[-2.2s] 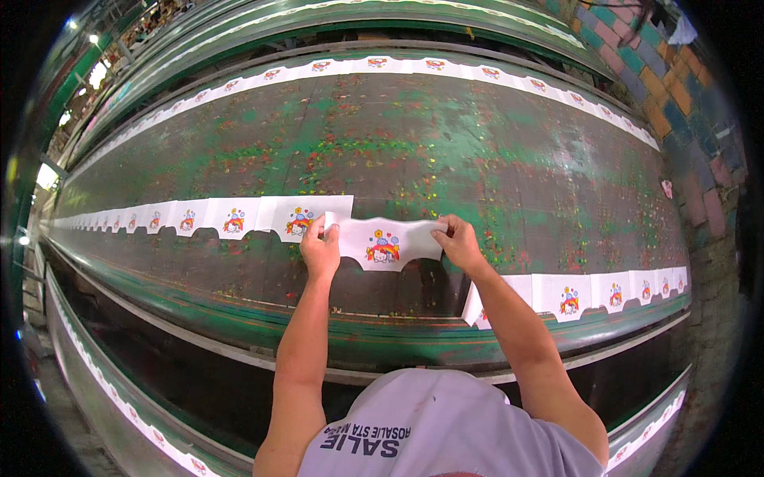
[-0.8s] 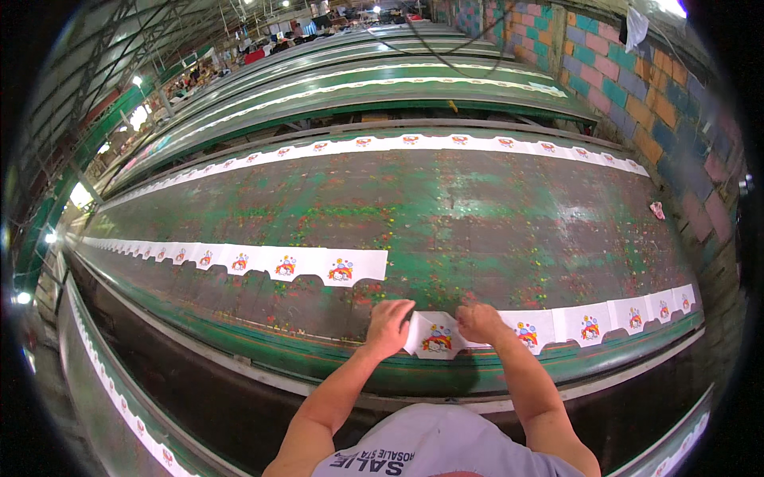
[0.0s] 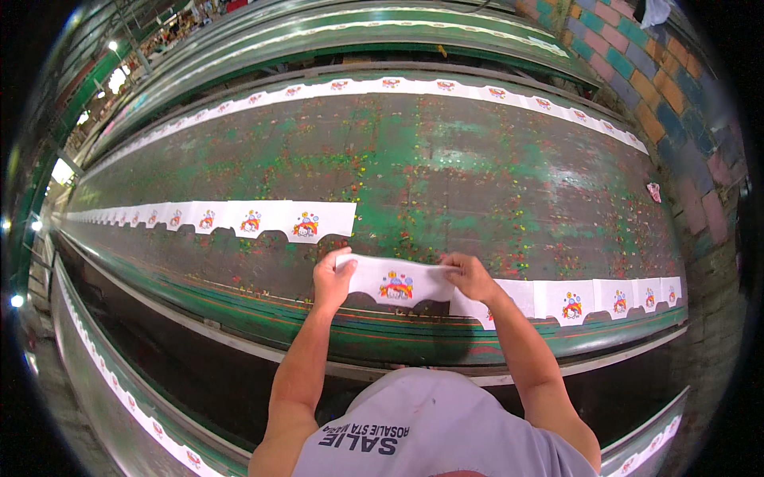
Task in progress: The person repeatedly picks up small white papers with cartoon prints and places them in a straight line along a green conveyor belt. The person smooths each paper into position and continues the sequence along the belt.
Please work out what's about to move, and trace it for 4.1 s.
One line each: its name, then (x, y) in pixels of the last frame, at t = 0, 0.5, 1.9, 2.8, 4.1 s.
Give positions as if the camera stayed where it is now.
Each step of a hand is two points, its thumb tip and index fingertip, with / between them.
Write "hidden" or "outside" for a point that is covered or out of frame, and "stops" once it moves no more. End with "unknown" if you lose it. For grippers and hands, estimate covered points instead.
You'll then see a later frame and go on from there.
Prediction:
white cartoon-print piece: (396, 283) (385, 229) stops
white cartoon-print piece: (493, 304) (493, 304) (494, 315) (465, 238) (464, 235)
left hand: (353, 264)/(350, 252) (344, 214)/(342, 203) (451, 293)/(459, 278) (415, 220)/(413, 208) (537, 294)/(545, 279)
right hand: (444, 275)/(443, 269) (440, 224)/(444, 220) (508, 310)/(507, 304) (507, 229)/(510, 223) (583, 306)/(582, 301)

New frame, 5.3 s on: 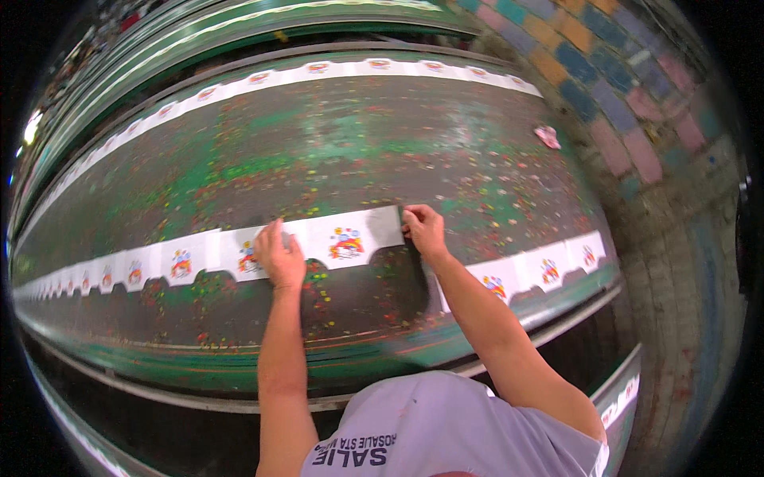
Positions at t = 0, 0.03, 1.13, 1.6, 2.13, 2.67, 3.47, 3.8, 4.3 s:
white cartoon-print piece: (492, 284) (492, 284) (490, 296) (440, 240) (434, 227) stops
white cartoon-print piece: (549, 270) (549, 270) (549, 270) (549, 270) (549, 270) (549, 270) (548, 277) (513, 237) (500, 217)
left hand: (291, 238)/(279, 220) (291, 239)/(278, 219) (430, 285)/(426, 266) (379, 236)/(372, 221) (373, 223)/(367, 206) (414, 249)/(416, 228) (509, 269)/(514, 251) (469, 230)/(463, 215) (455, 211)/(452, 191)
right hand: (403, 212)/(403, 212) (407, 213)/(405, 214) (520, 279)/(514, 272) (471, 220)/(470, 210) (465, 204)/(469, 198) (538, 238)/(536, 236) (565, 260)/(566, 258) (534, 223)/(533, 220) (522, 200)/(522, 195)

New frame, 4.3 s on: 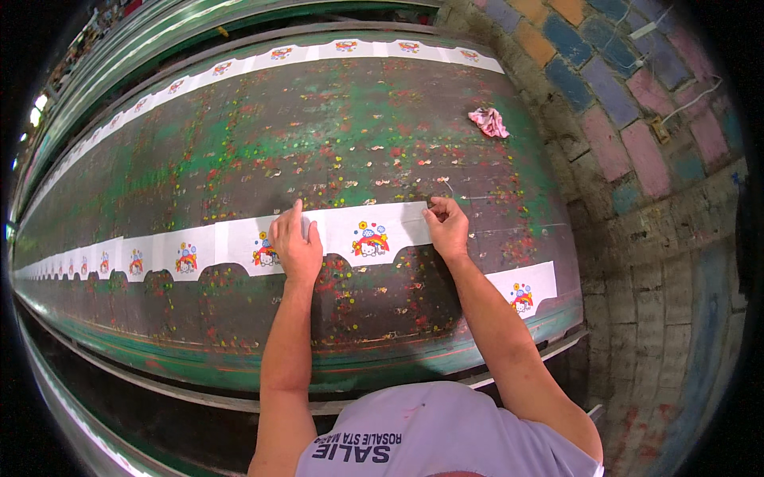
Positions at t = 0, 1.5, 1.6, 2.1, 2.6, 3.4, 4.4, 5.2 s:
white cartoon-print piece: (522, 293) (504, 267) (489, 250) (478, 224) (491, 231) stops
left hand: (312, 225)/(299, 203) (441, 253)/(435, 236) (425, 236)/(417, 220) (419, 222)/(417, 199) (282, 440)/(260, 443) outside outside outside
right hand: (428, 209)/(432, 202) (536, 246)/(535, 239) (521, 227)/(520, 218) (509, 198)/(510, 186) (519, 182)/(518, 173) (437, 251)/(433, 251) (227, 336)/(214, 332) (147, 463)/(148, 466)

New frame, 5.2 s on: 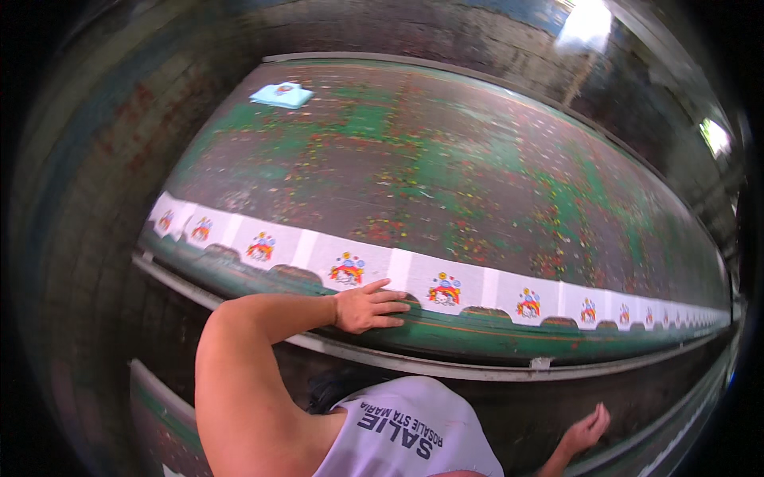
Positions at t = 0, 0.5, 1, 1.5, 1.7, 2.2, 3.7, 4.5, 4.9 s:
white cartoon-print piece: (165, 219) (165, 219) (165, 219) (165, 219) (165, 219) (165, 219) (181, 186) stops
white cartoon-print piece: hidden hidden hidden hidden hidden hidden (184, 227) (189, 211) (221, 185)
left hand: (374, 324)/(401, 322) (345, 319)/(359, 309) (234, 292)/(233, 285) (212, 290)/(210, 285) (197, 277)/(194, 264) (175, 260)/(174, 233) (176, 178)/(173, 164) (179, 193)/(183, 183) (203, 175)/(203, 160)
right hand: (595, 412)/(599, 406) (409, 307)/(398, 299) (326, 288)/(317, 281) (299, 250)/(298, 249) (258, 250)/(258, 247) (198, 233)/(200, 226) (206, 198)/(209, 196) (214, 204)/(217, 192) (263, 177)/(271, 171)

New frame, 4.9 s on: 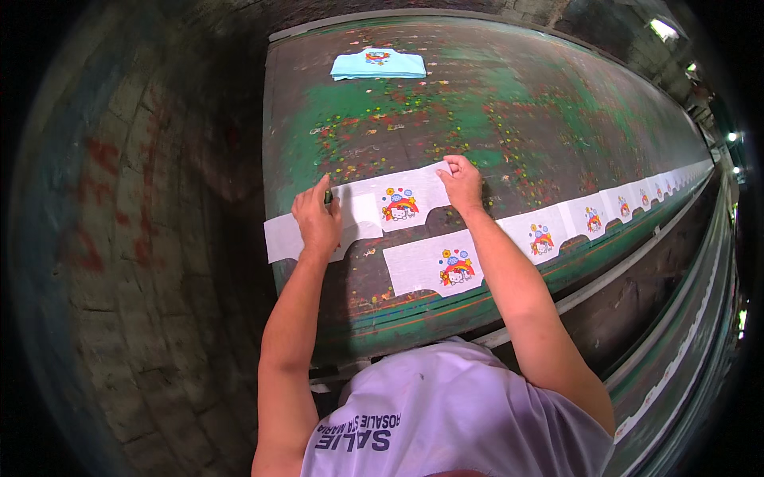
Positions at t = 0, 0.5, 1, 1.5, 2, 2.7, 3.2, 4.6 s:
white cartoon-print piece: (454, 264) (454, 264) (455, 286) (493, 240) (465, 188) (471, 187) stops
white cartoon-print piece: (541, 238) (541, 238) (541, 238) (541, 238) (541, 238) (540, 237) (567, 243) (539, 169)
left hand: (335, 203)/(330, 180) (395, 281)/(404, 263) (399, 261)/(404, 239) (430, 234)/(420, 219) (409, 189)/(400, 172) (484, 226)/(493, 210) (511, 228)/(504, 214) (551, 212)/(542, 182)
right hand: (438, 170)/(444, 159) (475, 230)/(480, 224) (492, 297)/(485, 290) (531, 214)/(529, 216) (501, 165)/(504, 164) (537, 220)/(539, 216) (578, 233)/(572, 228) (585, 202)/(587, 197)

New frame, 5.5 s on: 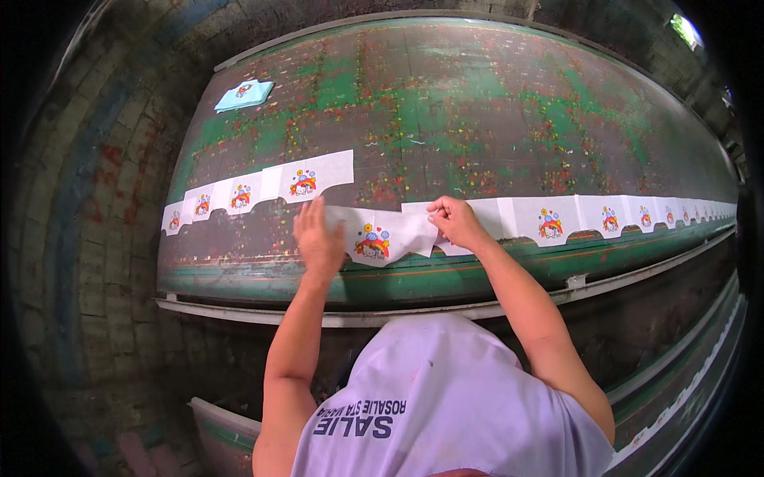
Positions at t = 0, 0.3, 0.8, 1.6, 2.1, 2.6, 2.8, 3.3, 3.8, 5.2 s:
white cartoon-print piece: (371, 238) (377, 234) (376, 233) (353, 256) (314, 196) (318, 186) (317, 185) (278, 214) (251, 209) (205, 240)
left hand: (348, 228)/(331, 202) (395, 286)/(379, 245) (408, 286)/(386, 246) (312, 251)/(317, 245) (274, 192)/(273, 186) (277, 182)/(272, 168) (277, 182)/(273, 168) (269, 204)/(272, 194) (222, 204)/(221, 203) (182, 232)/(183, 229)
right hand: (431, 221)/(429, 218) (432, 216)/(433, 217) (433, 219)/(433, 220) (420, 234)/(417, 230) (366, 165)/(365, 164) (369, 160)/(372, 157) (369, 159)/(374, 157) (304, 242)/(303, 238) (294, 182)/(293, 181) (247, 222)/(246, 220)

